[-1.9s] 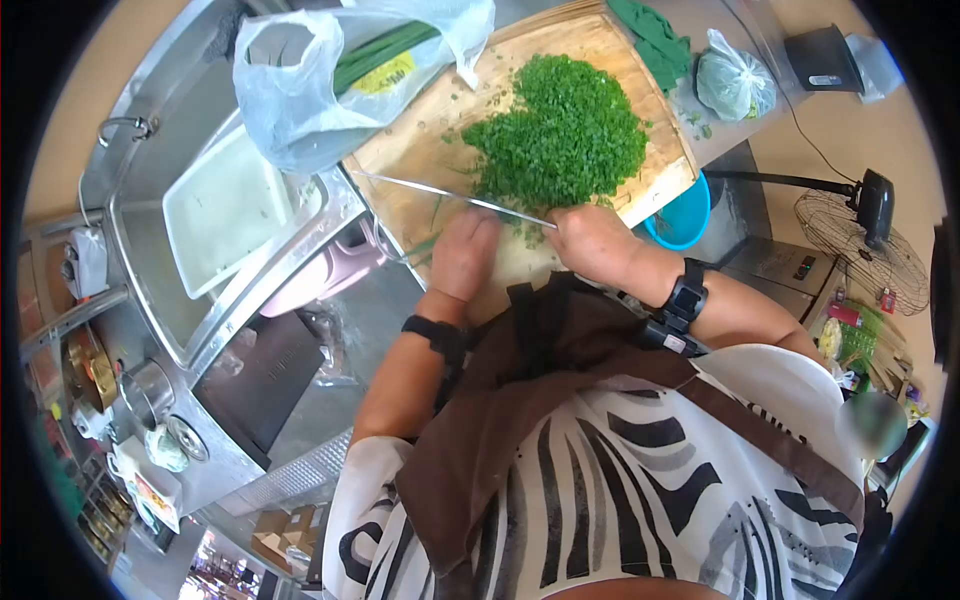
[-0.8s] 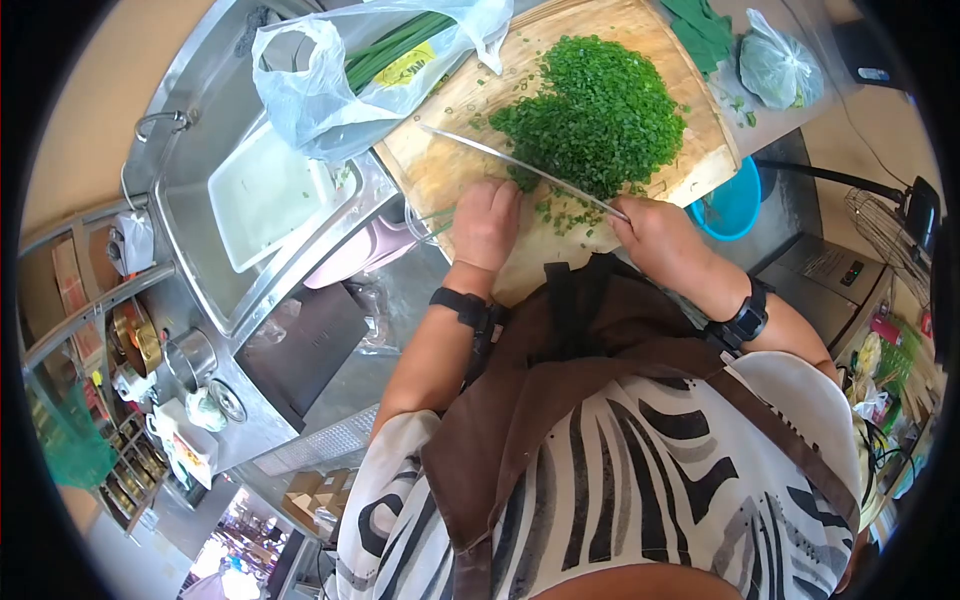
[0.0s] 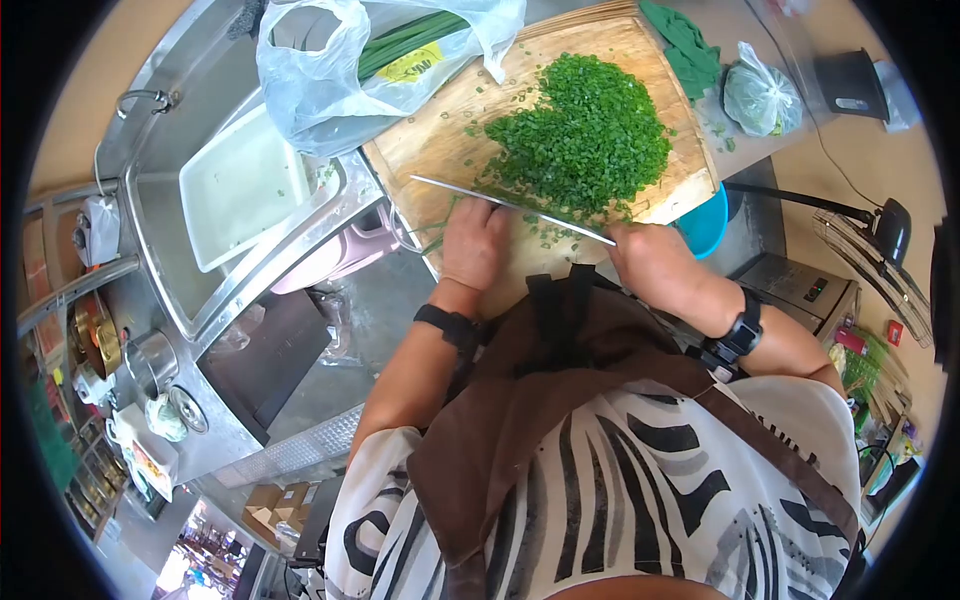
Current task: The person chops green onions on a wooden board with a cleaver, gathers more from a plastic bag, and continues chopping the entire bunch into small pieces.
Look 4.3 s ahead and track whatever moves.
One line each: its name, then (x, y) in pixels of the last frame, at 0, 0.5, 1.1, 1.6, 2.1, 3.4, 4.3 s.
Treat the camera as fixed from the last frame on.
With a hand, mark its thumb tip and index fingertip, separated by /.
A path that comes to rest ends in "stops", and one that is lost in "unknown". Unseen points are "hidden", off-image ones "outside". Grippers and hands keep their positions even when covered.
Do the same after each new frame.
steel cleaver with wooden handle: (521, 208) (521, 208) (517, 208) (510, 201) (488, 181) (504, 221) (481, 197)
left hand: (504, 223)/(508, 209) (501, 224)/(506, 209) (500, 228)/(502, 216) (497, 233)/(501, 220) (492, 236)/(498, 222) (482, 243)/(488, 228) (478, 229)/(478, 220)
right hand: (607, 248)/(614, 243) (611, 247)/(614, 246) (600, 246)/(606, 245) (588, 246)/(597, 242) (566, 230)/(576, 228) (587, 262)/(594, 260) (551, 233)/(560, 233)

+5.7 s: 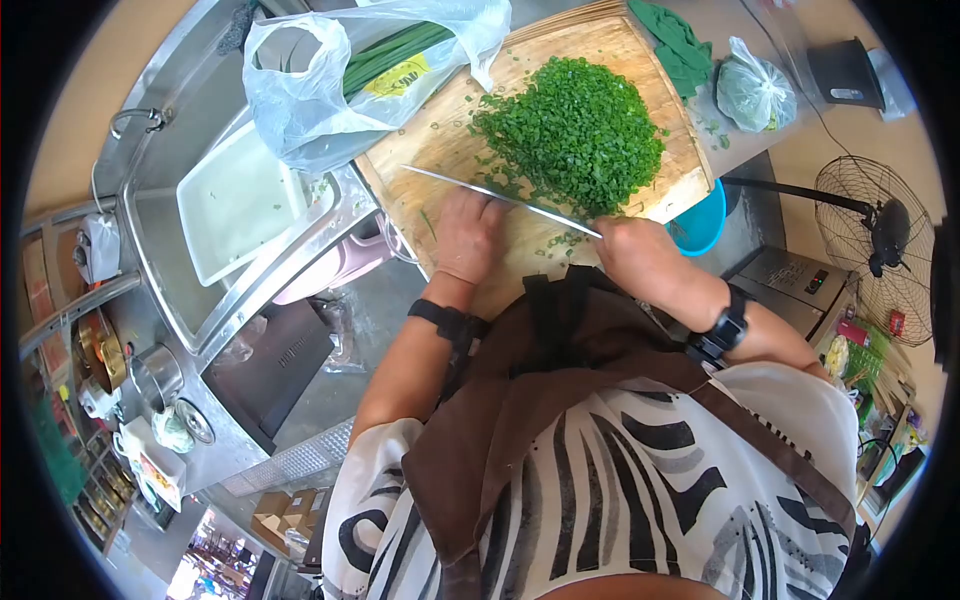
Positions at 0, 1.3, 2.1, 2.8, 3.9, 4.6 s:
steel cleaver with wooden handle: (511, 199) (469, 199) (483, 188) (493, 211) (489, 219) (516, 154)
short green onion stalk ends: (477, 201) (472, 211) (481, 214) (478, 223) (470, 228) (486, 204)
left hand: (498, 214)/(504, 203) (489, 238)/(495, 221) (491, 245)/(498, 226) (486, 251)/(494, 234) (476, 257)/(482, 245) (498, 219)/(494, 216)
right hand: (595, 240)/(604, 239) (555, 230)/(562, 228) (561, 236)/(570, 234) (569, 256)/(583, 255) (569, 265)/(577, 265) (590, 214)/(601, 214)

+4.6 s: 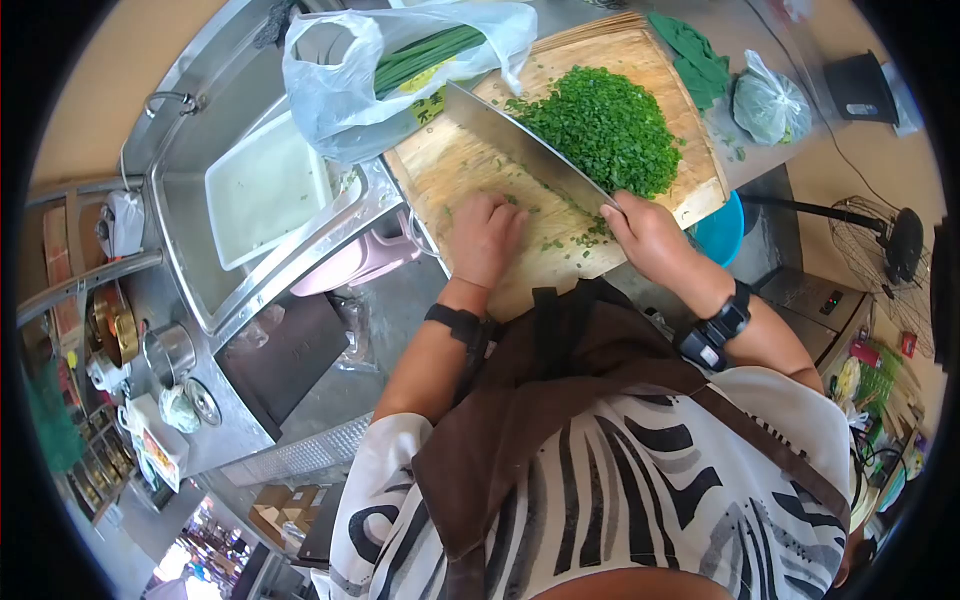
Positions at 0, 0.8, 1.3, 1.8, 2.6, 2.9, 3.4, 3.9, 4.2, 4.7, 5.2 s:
steel cleaver with wooden handle: (537, 154) (515, 200) (514, 218) (546, 172) (604, 150) (651, 112) (640, 106) (656, 102) stops
pile of chopped green onions: (603, 130) (594, 141) (594, 141) (606, 128) (615, 115) (567, 148) stops
short green onion stalk ends: (507, 201) (502, 217) (499, 224) hidden hidden hidden hidden hidden hidden hidden hidden
translucent plastic bag with yellow label: (394, 78) (394, 78) (394, 78) (394, 78) (394, 78) (394, 78) (405, 63) (405, 77) (427, 51) (436, 51) (433, 41)
bunch of whole green onions: (420, 55) (420, 55) (420, 55) (420, 55) (420, 55) (420, 55) (423, 48) (440, 59) (463, 47) (471, 46) (446, 34)
left hand: (518, 216)/(514, 212) (499, 239)/(494, 237) (497, 245)/(491, 241) (497, 243)/(491, 243) (489, 219)/(485, 212) (481, 215)/(478, 212) (431, 62)/(433, 43) (441, 84)/(420, 37) (473, 75)/(453, 16) (464, 57)/(465, 16) (446, 47)/(445, 17)
right hand: (605, 213)/(616, 214) (596, 247)/(608, 244) (593, 254)/(606, 253) (616, 217)/(629, 221) (669, 196)/(673, 210) (698, 142)/(694, 170) (695, 137)/(701, 133) (507, 46)/(499, 22) (533, 32)/(520, 11) (551, 44)/(543, 43) (557, 28)/(548, 23)

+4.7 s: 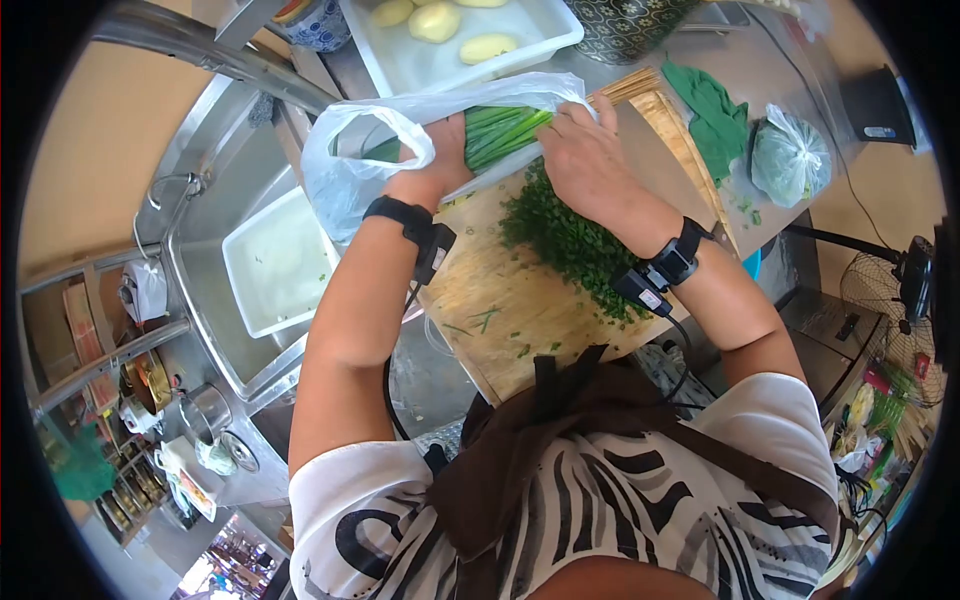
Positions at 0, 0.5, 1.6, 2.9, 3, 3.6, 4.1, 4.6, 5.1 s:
translucent plastic bag with yellow label: (435, 150) (428, 150) (421, 173) (408, 185) (413, 193) stops
bunch of whole green onions: (473, 138) (444, 132) (447, 155) (429, 207) (422, 212) stops
left hand: (466, 151)/(463, 102) (445, 150)/(441, 107) (462, 177)/(453, 133) (479, 221)/(448, 188) (500, 251)/(476, 208) (581, 335)/(587, 307) (615, 406)/(617, 392) (644, 452)/(655, 425) (664, 492)/(668, 480)
right hand: (556, 149)/(548, 146) (561, 145)/(551, 137) (599, 187)/(590, 165) (724, 228)/(723, 206) (762, 267)/(758, 235) (726, 561)/(750, 529) outside outside outside

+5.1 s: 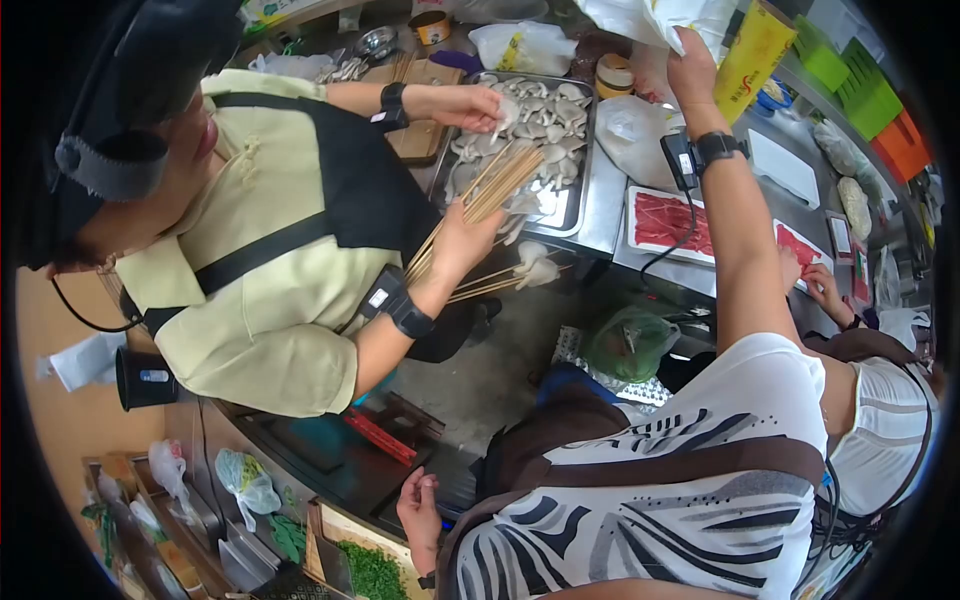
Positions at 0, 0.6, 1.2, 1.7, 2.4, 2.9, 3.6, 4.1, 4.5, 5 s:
white plastic bag with yellow label: (667, 21) (745, 114) (408, 593) outside outside outside outside outside outside outside
left hand: (427, 480)/(423, 469) (443, 484)/(422, 459) (408, 556)/(402, 542) outside outside outside outside outside outside outside
right hand: (674, 40)/(670, 24) (631, 158)/(646, 145) (432, 537)/(437, 531) (405, 597)/(397, 591) outside outside outside outside outside outside

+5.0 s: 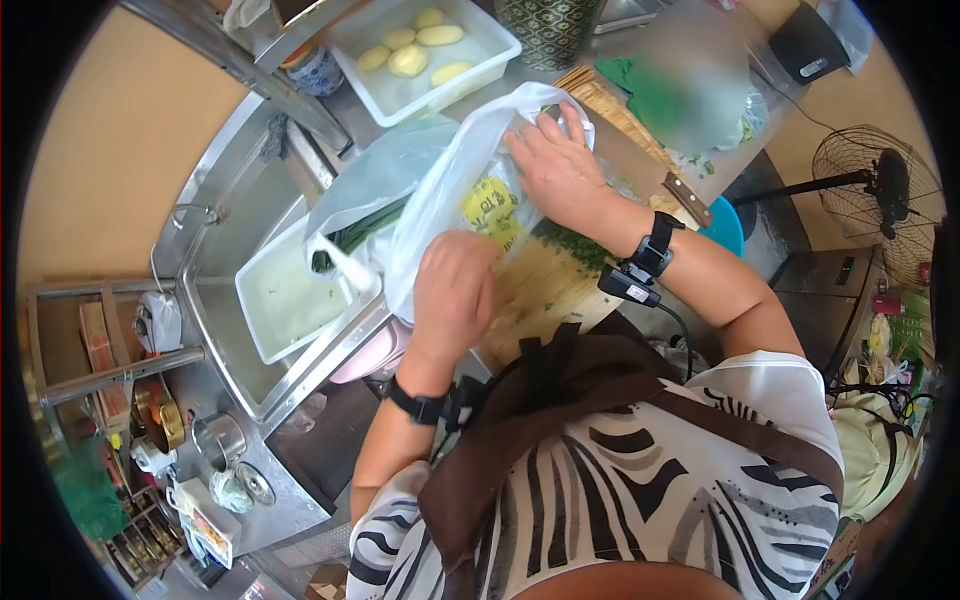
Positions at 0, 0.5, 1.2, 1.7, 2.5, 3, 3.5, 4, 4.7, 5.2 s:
steel cleaver with wooden handle: (622, 154) (622, 154) (622, 154) (616, 174) (626, 203) (677, 234) (656, 261) (622, 289) (586, 159) (620, 154)
pile of chopped green onions: (574, 240) (574, 240) (574, 240) (574, 240) (574, 240) (577, 195) (587, 192) (576, 184) (579, 173) (579, 173)
white plastic bag with yellow label: (477, 187) (545, 73) (538, 85) (538, 109) stops
left hand: (488, 267)/(482, 249) (506, 120)/(487, 80) (516, 113)/(502, 94) (547, 101)/(546, 89) (538, 214)/(544, 203) (550, 227)/(512, 202) (627, 261)/(588, 213) (635, 240)/(615, 199) (539, 92)/(509, 85) (521, 83)/(504, 87)
right hand: (532, 172)/(511, 136) (599, 72)/(588, 55) (585, 95)/(576, 89) (690, 209)/(688, 182) (694, 251)/(685, 246) (711, 300)/(706, 297) (670, 320)/(668, 320) (651, 329)/(649, 327) (636, 175)/(643, 184) (669, 170)/(671, 176)

